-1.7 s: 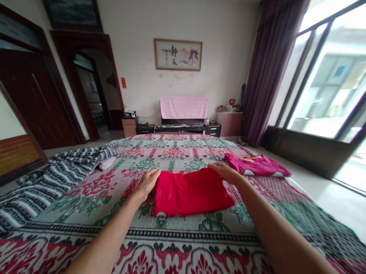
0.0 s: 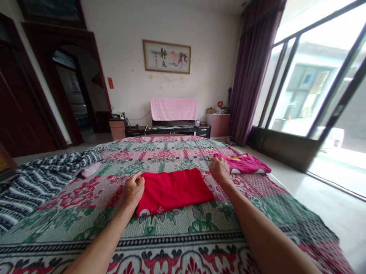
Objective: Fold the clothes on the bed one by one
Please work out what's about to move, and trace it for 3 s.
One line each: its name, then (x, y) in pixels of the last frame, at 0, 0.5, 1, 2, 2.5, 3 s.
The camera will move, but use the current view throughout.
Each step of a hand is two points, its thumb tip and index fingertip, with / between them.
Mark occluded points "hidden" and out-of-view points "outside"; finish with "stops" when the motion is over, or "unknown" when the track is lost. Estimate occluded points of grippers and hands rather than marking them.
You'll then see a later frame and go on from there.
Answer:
red folded garment: (173, 191) (174, 192) (174, 191) (176, 204) stops
magenta top with yellow collar: (245, 164) (244, 164) (236, 163) (184, 185) (189, 183) (189, 180)
left hand: (142, 178)/(143, 174) (141, 180)/(146, 175) (140, 180)/(145, 175) (166, 175)/(169, 180) (171, 186)/(171, 179) (169, 185)/(170, 173)
right hand: (211, 164)/(210, 161) (224, 168)/(225, 167) (218, 157)/(215, 159) (183, 167)/(185, 175) (205, 173)/(213, 177) (203, 165)/(204, 168)

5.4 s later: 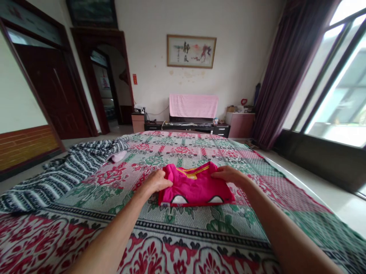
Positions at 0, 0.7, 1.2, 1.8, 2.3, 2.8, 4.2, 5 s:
magenta top with yellow collar: (194, 186) (196, 182) (262, 181) (273, 178) (267, 177) stops
left hand: (169, 184)/(165, 184) (174, 175)/(171, 166) (230, 171)/(229, 164) (235, 182)/(238, 173) (191, 182)/(195, 181) unknown

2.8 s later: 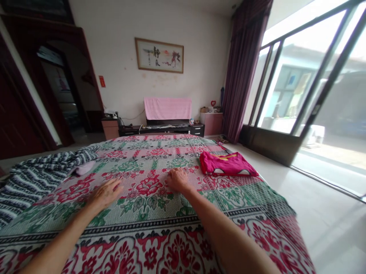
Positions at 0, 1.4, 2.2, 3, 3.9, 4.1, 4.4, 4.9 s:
black and white striped sweater: (41, 175) (41, 175) (41, 175) (10, 183) outside (33, 185) (66, 187) (94, 188)
right hand: (170, 176)/(170, 176) (170, 177)/(168, 178) (169, 176)/(167, 177) (169, 175)/(168, 176) (169, 175)/(168, 176) (169, 176)/(167, 176) (169, 176)/(167, 177) (154, 181)/(151, 177)

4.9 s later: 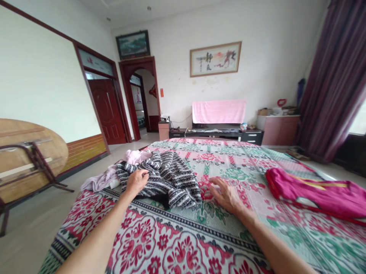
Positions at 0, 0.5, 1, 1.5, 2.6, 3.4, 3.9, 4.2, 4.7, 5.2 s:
black and white striped sweater: (164, 178) (162, 177) (191, 180) (193, 179) (189, 178) (197, 194) (195, 195) (195, 196) (203, 187) (199, 187)
left hand: (148, 173)/(149, 172) (141, 180)/(141, 182) (168, 177)/(168, 180) (159, 204)/(166, 182) (162, 172)/(163, 171) (171, 179)/(174, 176) (162, 181)/(164, 174) (160, 181)/(163, 181) (173, 185)/(175, 186) (160, 187)/(160, 181)
right hand: (211, 187)/(208, 182) (194, 200)/(188, 197) (240, 180)/(238, 173) (216, 192)/(210, 185) unknown

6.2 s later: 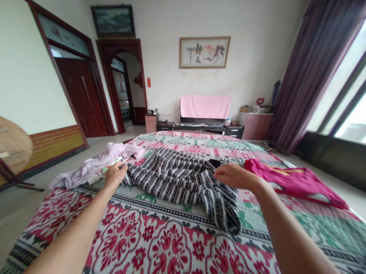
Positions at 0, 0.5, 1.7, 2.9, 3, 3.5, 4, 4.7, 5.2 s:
black and white striped sweater: (180, 180) (181, 180) (185, 145) (186, 107) (187, 98) (185, 159) (183, 161) (179, 164) (177, 170)
left hand: (126, 166)/(126, 164) (125, 170)/(127, 165) (129, 123)/(130, 121) (132, 78)/(129, 73) (134, 79)/(130, 73) (141, 166)/(146, 164) (137, 169)/(142, 165) (123, 168)/(126, 166) (119, 166)/(122, 162)
right hand: (221, 179)/(217, 184) (213, 205)/(209, 198) (247, 130)/(244, 132) (260, 64)/(263, 55) (264, 54)/(268, 44) (237, 176)/(230, 170) (232, 184)/(227, 179) (230, 195)/(229, 198) (230, 176)/(227, 178)

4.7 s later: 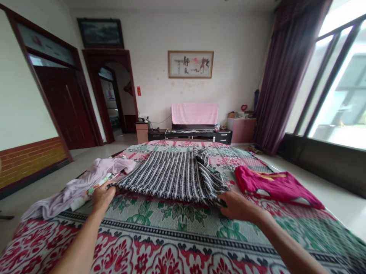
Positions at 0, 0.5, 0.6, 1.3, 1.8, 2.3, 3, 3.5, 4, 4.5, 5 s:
black and white striped sweater: (172, 177) (170, 185) (170, 185) (173, 184) stops
left hand: (113, 186)/(116, 183) (108, 184)/(111, 179) (120, 182)/(124, 179) (145, 189)/(147, 188) (152, 189)/(155, 188) (197, 219)/(208, 221) (197, 217)/(201, 217) (162, 189)/(159, 183) (162, 189)/(160, 184) (175, 200)/(185, 191) (191, 212)/(198, 212)
right hand: (224, 208)/(222, 211) (222, 188)/(220, 190) (220, 180)/(218, 179) (229, 184)/(230, 183) (226, 180)/(223, 177) (226, 190)/(220, 190) (226, 186)/(221, 182) (221, 176)/(222, 178) (226, 174)/(226, 177) (213, 177)/(210, 177) (212, 181)/(209, 181)

